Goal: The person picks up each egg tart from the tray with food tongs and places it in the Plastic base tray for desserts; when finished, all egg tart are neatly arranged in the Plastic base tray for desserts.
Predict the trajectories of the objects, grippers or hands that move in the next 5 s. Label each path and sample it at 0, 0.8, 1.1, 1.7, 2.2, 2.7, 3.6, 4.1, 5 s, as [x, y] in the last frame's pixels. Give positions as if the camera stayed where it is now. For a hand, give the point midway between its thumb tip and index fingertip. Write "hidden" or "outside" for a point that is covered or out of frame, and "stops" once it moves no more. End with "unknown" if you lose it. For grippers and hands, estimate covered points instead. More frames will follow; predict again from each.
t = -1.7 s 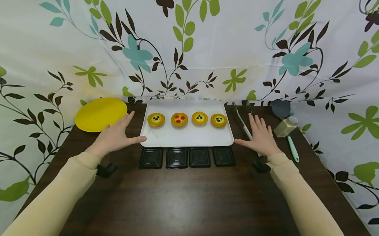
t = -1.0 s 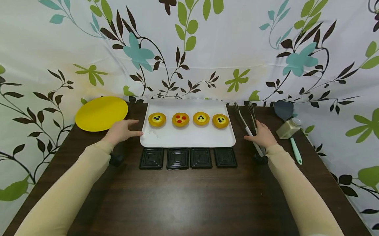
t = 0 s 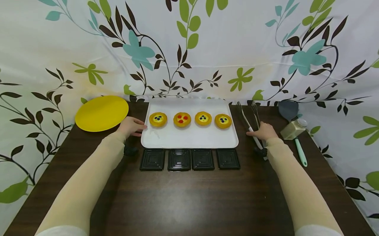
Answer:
metal food tongs: [255, 127] [261, 126] [266, 127] [260, 137] [255, 137] [251, 135] [263, 145] [270, 162] [271, 169]
egg tart with blueberries: [223, 121] [223, 121] [223, 121] [223, 121] [223, 121] [223, 121] [228, 127] [231, 145] [232, 155]
right hand: [256, 128] [262, 127] [267, 128] [261, 140] [255, 138] [250, 136] [262, 147] [269, 164] [270, 173]

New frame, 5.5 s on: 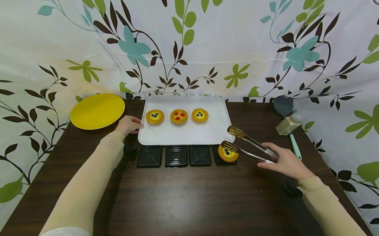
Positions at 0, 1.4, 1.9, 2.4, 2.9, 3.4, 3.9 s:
metal food tongs: [263, 153] [230, 124] [228, 123] [228, 123] [231, 125] [238, 132] [238, 138]
egg tart with blueberries: [200, 116] [200, 116] [200, 116] [199, 116] [201, 116] [205, 122] [202, 130]
right hand: [261, 156] [231, 126] [228, 125] [228, 125] [230, 125] [237, 134] [236, 141]

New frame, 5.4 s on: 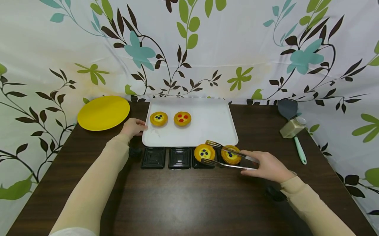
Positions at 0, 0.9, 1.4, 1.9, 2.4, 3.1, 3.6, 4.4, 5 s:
metal food tongs: [244, 162] [243, 162] [245, 162] [244, 157] [235, 138] [214, 124] [212, 123] [217, 126] [221, 134]
egg tart with red berries: [182, 119] [182, 119] [182, 119] [182, 119] [182, 119] [182, 119] [182, 119] [184, 122] [185, 127]
right hand: [241, 164] [241, 164] [242, 164] [240, 158] [231, 140] [214, 125] [211, 125] [216, 128] [220, 135]

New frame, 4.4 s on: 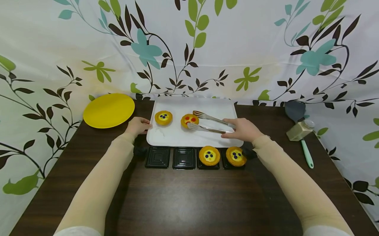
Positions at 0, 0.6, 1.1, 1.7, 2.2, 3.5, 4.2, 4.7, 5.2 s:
metal food tongs: [223, 127] [227, 135] [228, 146] [225, 156] [224, 159] [226, 158] [223, 146] [210, 129] [201, 122]
egg tart with red berries: [189, 122] [190, 127] [188, 139] [184, 151] [183, 156] stops
right hand: [221, 128] [225, 136] [225, 147] [222, 158] [221, 161] [222, 160] [219, 147] [206, 130] [198, 123]

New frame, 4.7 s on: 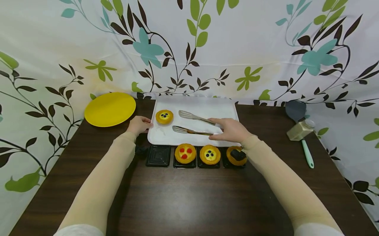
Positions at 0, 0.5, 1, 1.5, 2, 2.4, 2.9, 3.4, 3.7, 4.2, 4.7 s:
metal food tongs: [211, 128] [202, 121] [198, 120] [196, 121] [198, 126] [200, 138] [199, 146] [200, 153] stops
egg tart with blueberries: [165, 117] [165, 117] [165, 117] [164, 117] [162, 122] [160, 136] [159, 147] [159, 154] stops
right hand: [207, 129] [199, 122] [194, 121] [193, 121] [195, 128] [196, 139] [197, 149] [196, 155] stops

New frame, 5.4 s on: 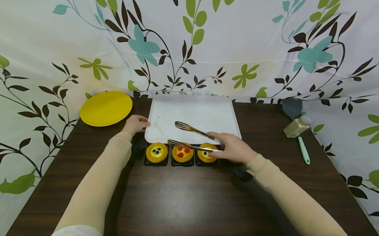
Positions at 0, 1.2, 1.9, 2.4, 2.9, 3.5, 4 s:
metal food tongs: [210, 144] [239, 128] [252, 125] stops
right hand: [207, 145] [241, 133] [255, 129] [259, 127] [257, 126] [257, 126] [257, 129]

